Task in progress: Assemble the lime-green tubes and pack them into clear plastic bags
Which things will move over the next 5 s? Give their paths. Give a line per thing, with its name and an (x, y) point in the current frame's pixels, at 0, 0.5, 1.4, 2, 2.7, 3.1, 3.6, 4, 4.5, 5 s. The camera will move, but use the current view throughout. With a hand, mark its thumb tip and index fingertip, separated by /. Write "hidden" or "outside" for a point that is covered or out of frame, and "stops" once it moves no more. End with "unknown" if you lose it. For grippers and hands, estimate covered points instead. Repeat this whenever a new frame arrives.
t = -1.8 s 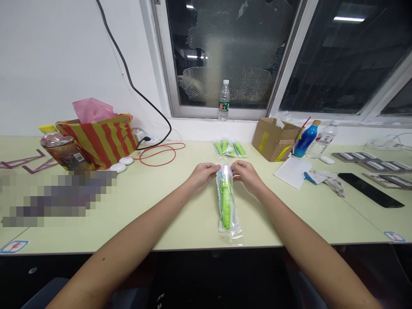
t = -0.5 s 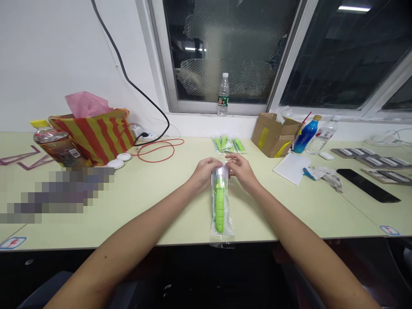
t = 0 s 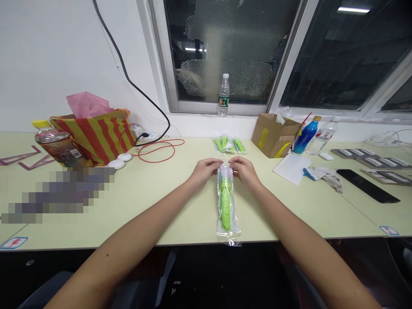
left hand: (222, 164)/(224, 163) (222, 164)/(219, 163) (223, 165)/(219, 165) (222, 165)/(221, 162) (220, 168)/(224, 168) (219, 168)/(222, 169) (216, 167)/(220, 169) (226, 167)/(222, 168) (224, 165)/(225, 171) (224, 166)/(224, 171)
right hand: (230, 167)/(230, 163) (234, 166)/(231, 160) (233, 168)/(231, 160) (232, 167)/(231, 163) (234, 168)/(234, 168) (234, 169)/(233, 170) (236, 167)/(234, 170) (231, 168)/(238, 165) (229, 166)/(228, 174) (230, 166)/(228, 172)

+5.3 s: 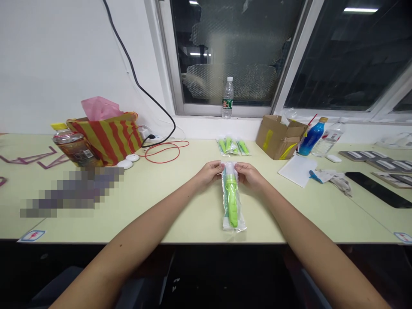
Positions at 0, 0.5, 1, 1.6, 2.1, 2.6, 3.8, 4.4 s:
lime-green tube in clear plastic bag: (232, 197) (231, 180) (240, 154) (234, 144) stops
left hand: (226, 166)/(227, 169) (216, 157)/(214, 163) (216, 161)/(215, 162) (214, 169)/(218, 170) stops
right hand: (233, 167)/(233, 172) (232, 169)/(229, 174) (246, 158)/(241, 162) (238, 142)/(239, 144) (237, 156)/(240, 158) (235, 168)/(236, 172) (235, 169)/(235, 173) (239, 162)/(238, 165)

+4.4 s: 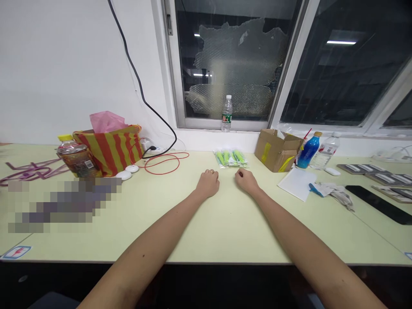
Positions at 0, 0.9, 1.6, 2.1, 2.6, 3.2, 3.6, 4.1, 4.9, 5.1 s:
lime-green tube: (220, 159) (217, 165) (231, 187) (233, 185) stops
clear plastic bag: (220, 160) (216, 165) (233, 190) (227, 185) stops
left hand: (216, 180)/(218, 180) (221, 182)/(222, 184) (219, 179)/(219, 169) (223, 185)/(222, 181) (219, 179)/(220, 181) (213, 171)/(216, 175) (209, 168)/(211, 171) (212, 180)/(212, 176) (215, 183)/(218, 179) (218, 186)/(219, 179)
right hand: (238, 174)/(238, 177) (231, 172)/(231, 176) (227, 189)/(225, 180) (228, 190)/(229, 186) (227, 190)/(229, 187) (225, 188)/(229, 186) (228, 185)/(231, 183) (229, 185)/(235, 185) (230, 188)/(230, 177) (229, 187)/(229, 178)

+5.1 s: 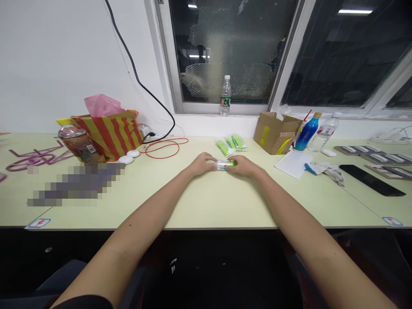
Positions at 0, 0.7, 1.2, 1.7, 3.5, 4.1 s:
lime-green tube: (233, 164) (225, 162) (224, 162) (215, 154) (229, 183) (231, 181)
clear plastic bag: (225, 166) (227, 163) (229, 163) (241, 164) hidden (256, 146)
left hand: (217, 167)/(218, 162) (208, 160)/(208, 157) (206, 161)/(206, 155) (203, 155)/(203, 153) (217, 166)/(212, 170) (221, 165)/(219, 171)
right hand: (227, 169)/(227, 161) (237, 169)/(237, 159) (240, 168)/(241, 161) (241, 159)/(244, 161) unknown

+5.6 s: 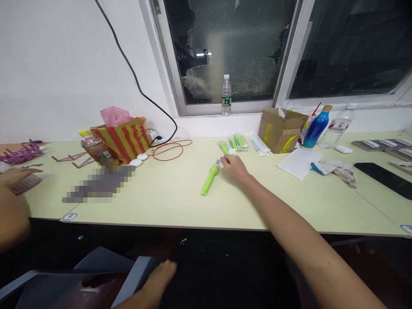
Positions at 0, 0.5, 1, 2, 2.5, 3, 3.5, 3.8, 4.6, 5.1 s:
lime-green tube: (210, 179) (211, 182) (210, 181) (222, 166) (233, 174) (231, 173) (224, 168) (222, 165) (233, 173) (224, 168)
right hand: (223, 158)/(224, 167) (214, 163)/(217, 166) (211, 164)/(217, 165) (226, 171)/(226, 172) (219, 175)/(225, 177) (222, 176)/(225, 174) (225, 169)/(222, 166) (222, 167)/(221, 164) (226, 180)/(229, 177) (222, 166)/(220, 165)

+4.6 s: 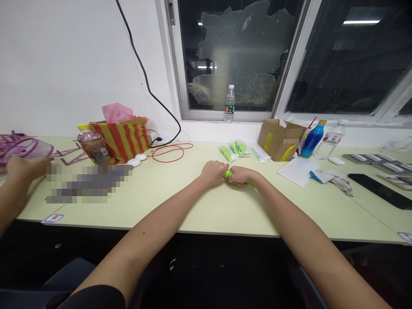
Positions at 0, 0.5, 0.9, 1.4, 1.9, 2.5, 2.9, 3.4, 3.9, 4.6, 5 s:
lime-green tube: (237, 178) (227, 172) (236, 183) (237, 180) (230, 174) (248, 182) (240, 178) (233, 171) (236, 166) (234, 167) (235, 169)
left hand: (222, 175)/(224, 171) (214, 172)/(215, 169) (220, 170)/(221, 169) (221, 174)/(222, 171) (216, 176)/(216, 173) (229, 171)/(229, 170) (223, 172)/(227, 169) (219, 174)/(219, 170) (228, 171)/(225, 165) (224, 166)/(227, 163) (225, 167)/(225, 162)
right hand: (229, 184)/(233, 181) (225, 170)/(222, 169) (219, 176)/(223, 179) (224, 183)/(229, 180) (227, 172)/(223, 171) (229, 182)/(234, 184) (230, 183)/(234, 179) (229, 171)/(226, 169) (227, 171)/(231, 166) (224, 171)/(230, 169) (228, 161)/(233, 171)

